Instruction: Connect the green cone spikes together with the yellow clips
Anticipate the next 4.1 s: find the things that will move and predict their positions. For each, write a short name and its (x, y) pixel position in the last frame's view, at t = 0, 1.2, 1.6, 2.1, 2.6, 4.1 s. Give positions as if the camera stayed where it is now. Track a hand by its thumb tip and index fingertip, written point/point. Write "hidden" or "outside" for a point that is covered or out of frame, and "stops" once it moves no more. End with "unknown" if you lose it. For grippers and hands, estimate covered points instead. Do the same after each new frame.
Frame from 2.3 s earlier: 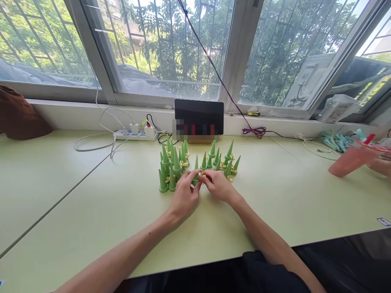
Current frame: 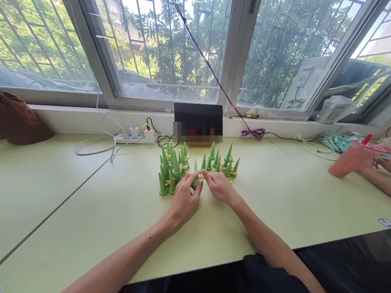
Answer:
green cone spike with yellow clip: (195, 174) (200, 175) (203, 181) (206, 182) (210, 174) hidden
left hand: (202, 182)/(204, 171) (201, 184)/(207, 176) (204, 189)/(212, 183) (204, 192)/(216, 184) (201, 188)/(208, 181) (200, 187)/(206, 185)
right hand: (201, 172)/(211, 186) (207, 169)/(206, 176) (206, 169)/(204, 172) (206, 171)/(205, 177) (214, 166)/(210, 169) (201, 170)/(198, 155)

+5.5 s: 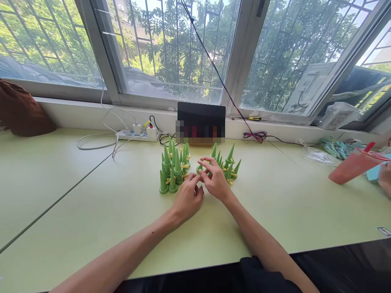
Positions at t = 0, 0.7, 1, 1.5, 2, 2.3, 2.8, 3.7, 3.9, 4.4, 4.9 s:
green cone spike with yellow clip: (200, 168) (200, 172) (199, 176) (194, 175) (194, 174) (194, 174) (195, 174) (196, 180) (196, 181) (197, 181) (198, 176)
left hand: (200, 187)/(208, 183) (199, 185)/(205, 183) (200, 184)/(200, 173) (197, 181)/(199, 180) (199, 178)/(197, 176) (199, 178)/(197, 177) (201, 179)/(199, 180) (198, 176)/(198, 178) (200, 176)/(197, 181) (203, 177)/(196, 182) (207, 183)/(204, 183)
right hand: (201, 170)/(196, 162) (204, 170)/(195, 161) (205, 171)/(195, 165) (208, 171)/(204, 167) (201, 183)/(191, 182) (201, 186)/(194, 190) (201, 184)/(200, 191) (206, 186)/(202, 188) (205, 184)/(203, 189) (207, 178)/(206, 183) (206, 171)/(207, 178)

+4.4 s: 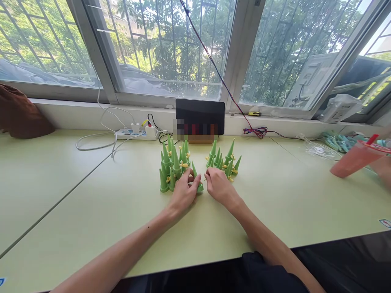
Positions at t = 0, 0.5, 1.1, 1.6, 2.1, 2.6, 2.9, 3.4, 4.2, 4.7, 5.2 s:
left hand: (203, 175)/(196, 180) (207, 181)/(204, 181) (208, 182)/(202, 185) (208, 180)/(204, 183) (207, 178)/(201, 183) (205, 178)/(200, 183) (206, 179)/(200, 184) stops
right hand: (208, 175)/(207, 180) (206, 168)/(207, 175) (206, 167)/(208, 175) (205, 169)/(207, 174) (205, 171)/(206, 176) (204, 172)/(206, 178) (204, 172)/(207, 179) (205, 172)/(210, 180) (204, 172)/(210, 182) (203, 172)/(204, 176) (204, 175)/(202, 176)

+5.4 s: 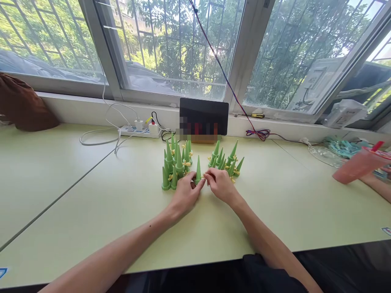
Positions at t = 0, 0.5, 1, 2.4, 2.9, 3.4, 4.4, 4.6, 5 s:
left hand: (206, 179)/(199, 184) (208, 180)/(202, 184) (205, 176)/(204, 179) (203, 175)/(207, 176) (204, 177)/(203, 171) (201, 172)/(201, 168) (199, 168)/(199, 183) (200, 169)/(199, 185) (205, 174)/(205, 180)
right hand: (205, 174)/(206, 182) (205, 171)/(211, 184) (205, 173)/(206, 178) (204, 178)/(209, 186) (205, 177)/(208, 185) (207, 173)/(209, 180) (207, 174)/(210, 182) (208, 173)/(210, 181) (209, 171)/(214, 181)

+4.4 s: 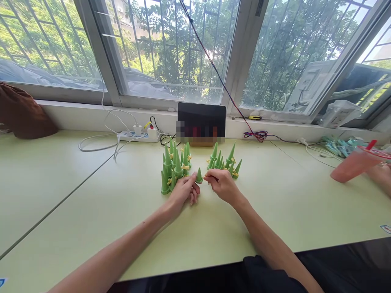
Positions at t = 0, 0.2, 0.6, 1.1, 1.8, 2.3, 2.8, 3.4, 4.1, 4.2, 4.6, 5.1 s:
left hand: (198, 171)/(198, 187) (199, 173)/(198, 188) (204, 177)/(205, 183) (203, 177)/(201, 166) (198, 174)/(198, 180) (194, 171)/(197, 181) (196, 172)/(199, 181) (196, 170)/(199, 186) (203, 176)/(208, 170) (205, 178)/(208, 169) (208, 184)/(210, 169) (209, 185)/(212, 171)

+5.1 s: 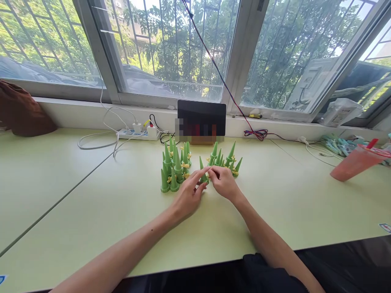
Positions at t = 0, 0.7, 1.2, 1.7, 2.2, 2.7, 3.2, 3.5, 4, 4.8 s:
green cone spike with yellow clip: (203, 173) (202, 175) (204, 178) (206, 183) (203, 179) (206, 178) (205, 174) (204, 175) (203, 172) (209, 176)
left hand: (208, 183)/(212, 169) (199, 169)/(209, 193) (203, 173)/(208, 190) (207, 179)/(203, 189) (207, 183)/(202, 188) (201, 181)/(207, 183) (201, 176)/(203, 172) (204, 173)/(206, 181) (207, 178)/(204, 179) (205, 182)/(211, 178)

